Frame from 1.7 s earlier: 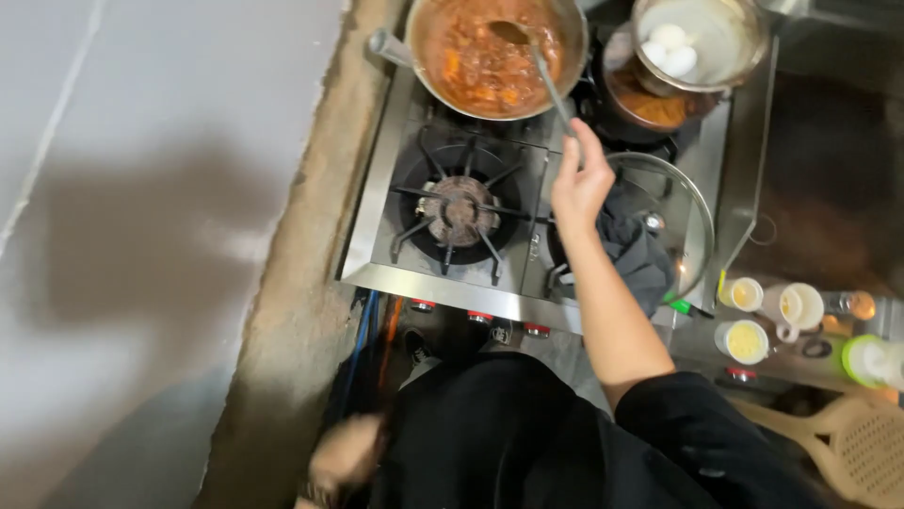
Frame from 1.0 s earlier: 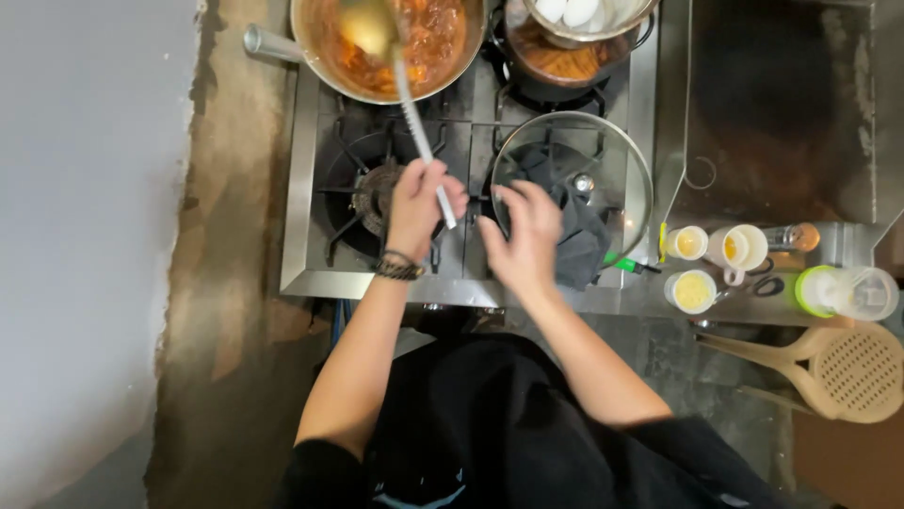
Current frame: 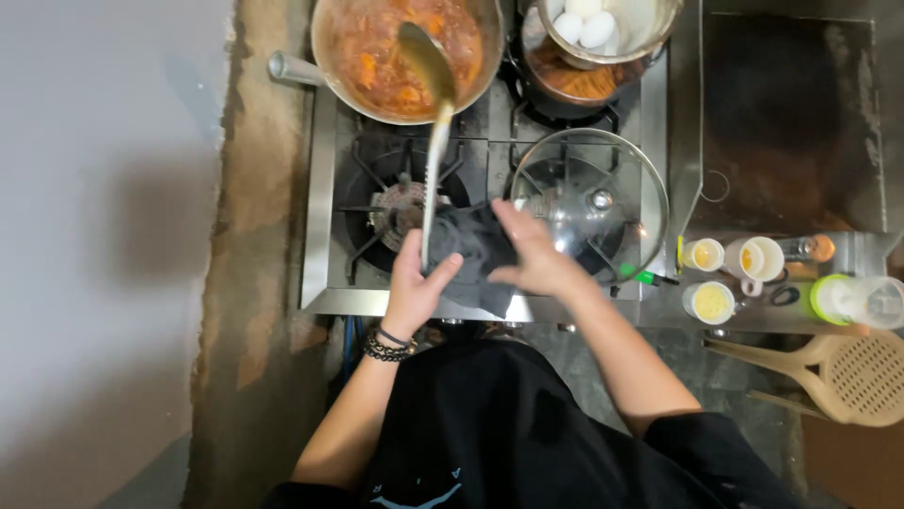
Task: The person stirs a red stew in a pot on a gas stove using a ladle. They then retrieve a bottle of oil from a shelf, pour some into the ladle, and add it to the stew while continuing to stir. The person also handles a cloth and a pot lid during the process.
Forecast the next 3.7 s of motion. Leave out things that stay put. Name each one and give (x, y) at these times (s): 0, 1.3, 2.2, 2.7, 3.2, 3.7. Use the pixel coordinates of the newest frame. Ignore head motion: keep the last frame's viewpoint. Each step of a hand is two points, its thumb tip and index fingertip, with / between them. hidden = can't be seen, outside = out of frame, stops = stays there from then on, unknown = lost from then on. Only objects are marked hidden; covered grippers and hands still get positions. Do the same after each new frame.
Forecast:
metal ladle: (442, 124) (421, 151) (369, 148) (399, 138) (439, 120) (452, 140)
dark gray cloth: (470, 252) (420, 235) (379, 233) (380, 232) (414, 224) (488, 199)
glass pot lid: (590, 205) (604, 195) (533, 170) (539, 186) (473, 192) (473, 192)
left hand: (455, 257)/(441, 243) (430, 258)/(417, 250) (395, 257)/(381, 254) (408, 249)/(394, 239) (443, 236)/(428, 223) (429, 230)/(434, 232)
right hand: (496, 271)/(495, 203) (611, 191)/(615, 179) (544, 179)/(553, 160) (548, 197)/(554, 176) (459, 256)/(453, 187) (508, 229)/(525, 176)

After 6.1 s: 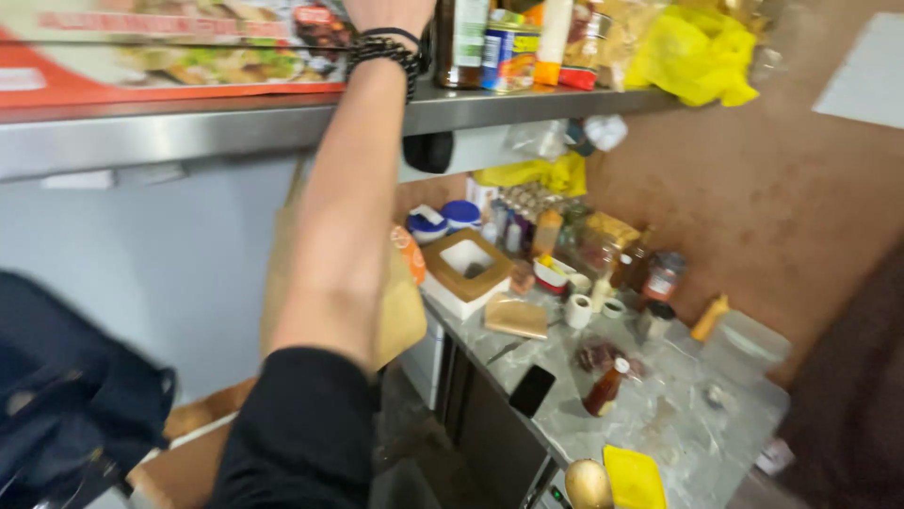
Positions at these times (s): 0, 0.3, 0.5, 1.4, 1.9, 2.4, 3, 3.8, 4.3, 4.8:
large plastic bottle with red and yellow label: hidden (576, 134) outside outside outside hidden hidden hidden hidden hidden

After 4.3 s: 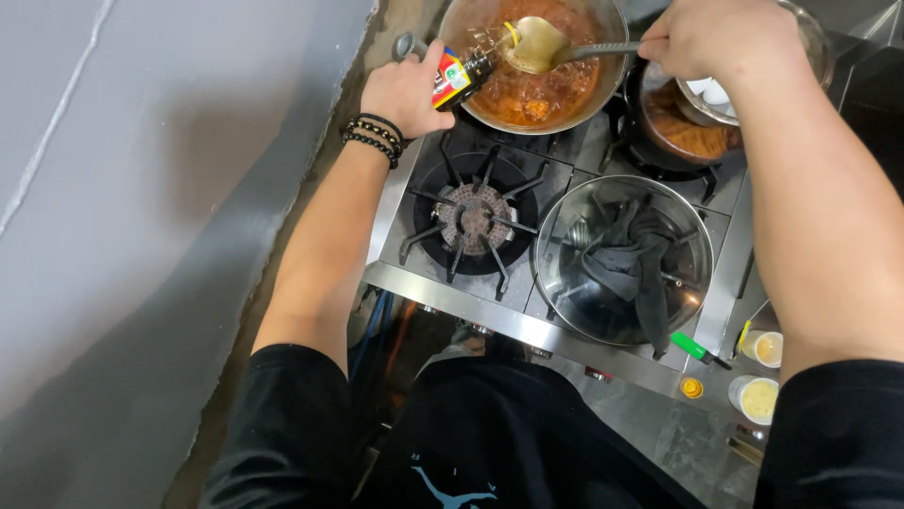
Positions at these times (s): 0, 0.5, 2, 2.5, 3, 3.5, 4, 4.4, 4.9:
metal ladle: (572, 52) (568, 51) (574, 72) (572, 102) (567, 91) (571, 92) (552, 108) (595, 23) (562, 99)
large plastic bottle with red and yellow label: (458, 76) (460, 74) (414, 164) (401, 232) (415, 237) (414, 235) (425, 238) stops
left hand: (451, 118)/(439, 45) (449, 118)/(438, 45) (443, 194)/(390, 139) (430, 261)/(374, 213) (442, 268)/(385, 218) (443, 265)/(384, 214) (452, 272)/(398, 218) stops
right hand: (649, 48)/(641, 50) (638, 42)/(634, 41) (644, 104)/(620, 94) (632, 115)/(622, 112) (631, 117)/(629, 112) (646, 91)/(648, 90) (608, 121)/(614, 119) (653, 61)/(640, 62) (615, 99)/(622, 104)

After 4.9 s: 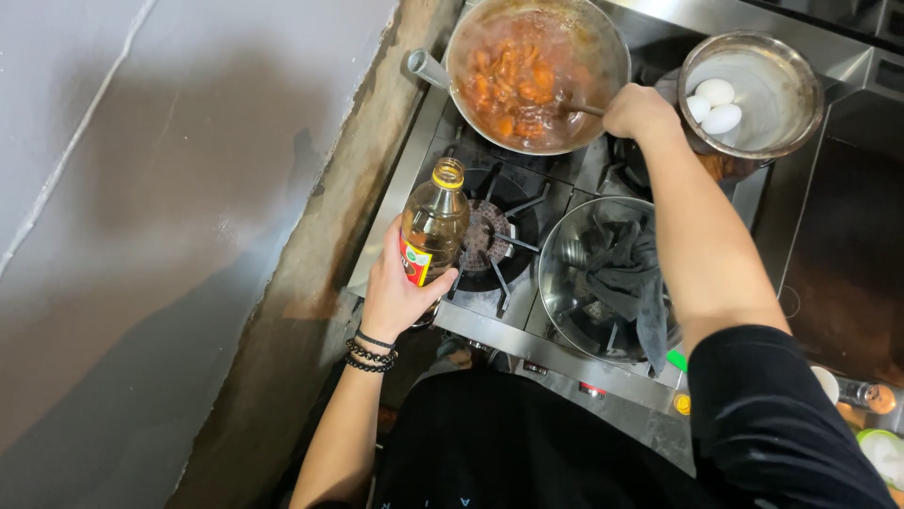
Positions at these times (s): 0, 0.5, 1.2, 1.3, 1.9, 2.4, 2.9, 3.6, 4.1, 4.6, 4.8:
metal ladle: (568, 107) (598, 83) (556, 86) (565, 71) (533, 68) (527, 35) (562, 29) (534, 49) (591, 77) (597, 107) (585, 120)
large plastic bottle with red and yellow label: (432, 236) (437, 233) (439, 234) (437, 237) (435, 238) (440, 240) (439, 241) (453, 238) (456, 237) (462, 233) (466, 231)
left hand: (455, 273)/(407, 214) (456, 273)/(411, 215) (460, 276)/(411, 216) (458, 277)/(410, 218) (455, 278)/(406, 221) (461, 281)/(411, 226) (461, 280)/(410, 223) (472, 281)/(422, 223) (478, 279)/(425, 216) (481, 278)/(432, 213) (485, 277)/(438, 212)
right hand: (620, 116)/(624, 120) (680, 110)/(648, 98) (606, 119)/(594, 106) (623, 108)/(600, 89) (591, 103)/(560, 75) (577, 89)/(559, 65) (600, 70)/(583, 60) (582, 95)/(563, 71) (646, 114)/(620, 96) (633, 156)/(617, 137) (603, 188)/(593, 155)

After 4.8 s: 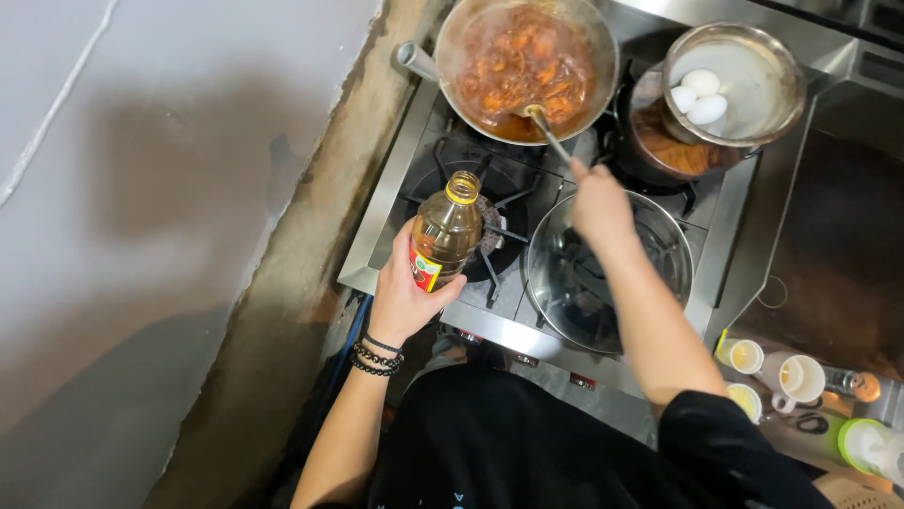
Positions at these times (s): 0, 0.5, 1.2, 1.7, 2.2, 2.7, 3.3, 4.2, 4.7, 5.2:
metal ladle: (544, 127) (435, 175) (435, 175) (435, 175) hidden hidden hidden hidden hidden hidden
large plastic bottle with red and yellow label: (445, 238) (415, 257) (486, 329) (589, 498) outside outside hidden hidden hidden hidden
yellow bottle cap: (627, 379) (627, 379) (572, 404) outside outside hidden hidden hidden hidden hidden
left hand: (465, 281)/(418, 219) (434, 298)/(393, 227) (480, 374)/(476, 294) outside/(605, 466) outside outside unknown
right hand: (583, 194)/(572, 162) (677, 264)/(675, 253) (584, 351)/(598, 337) outside outside outside unknown

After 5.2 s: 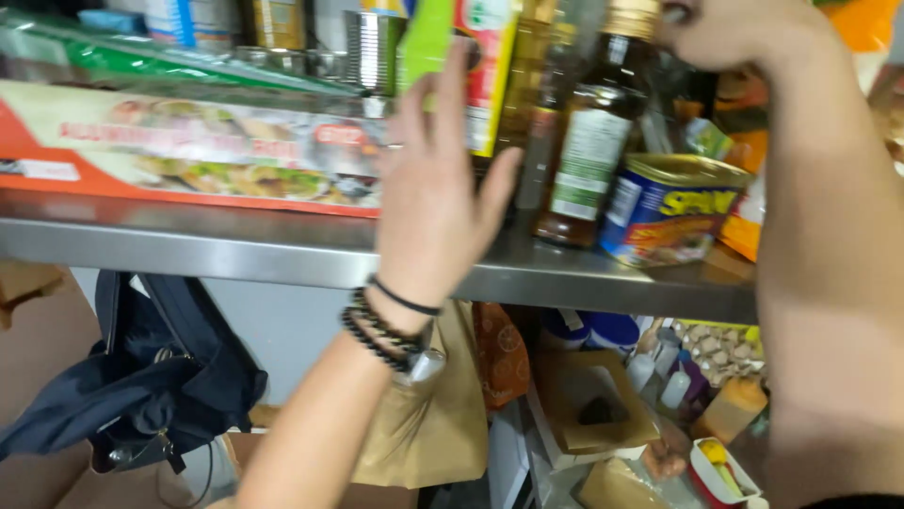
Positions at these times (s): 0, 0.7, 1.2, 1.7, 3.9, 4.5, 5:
large plastic bottle with red and yellow label: (497, 78) (574, 89) (613, 102) (468, 84) hidden hidden hidden
left hand: (517, 142)/(455, 46) (591, 187)/(552, 99) (630, 221)/(573, 87) (518, 195)/(433, 92) outside/(866, 456) outside outside
right hand: (668, 32)/(673, 36) outside outside outside unknown

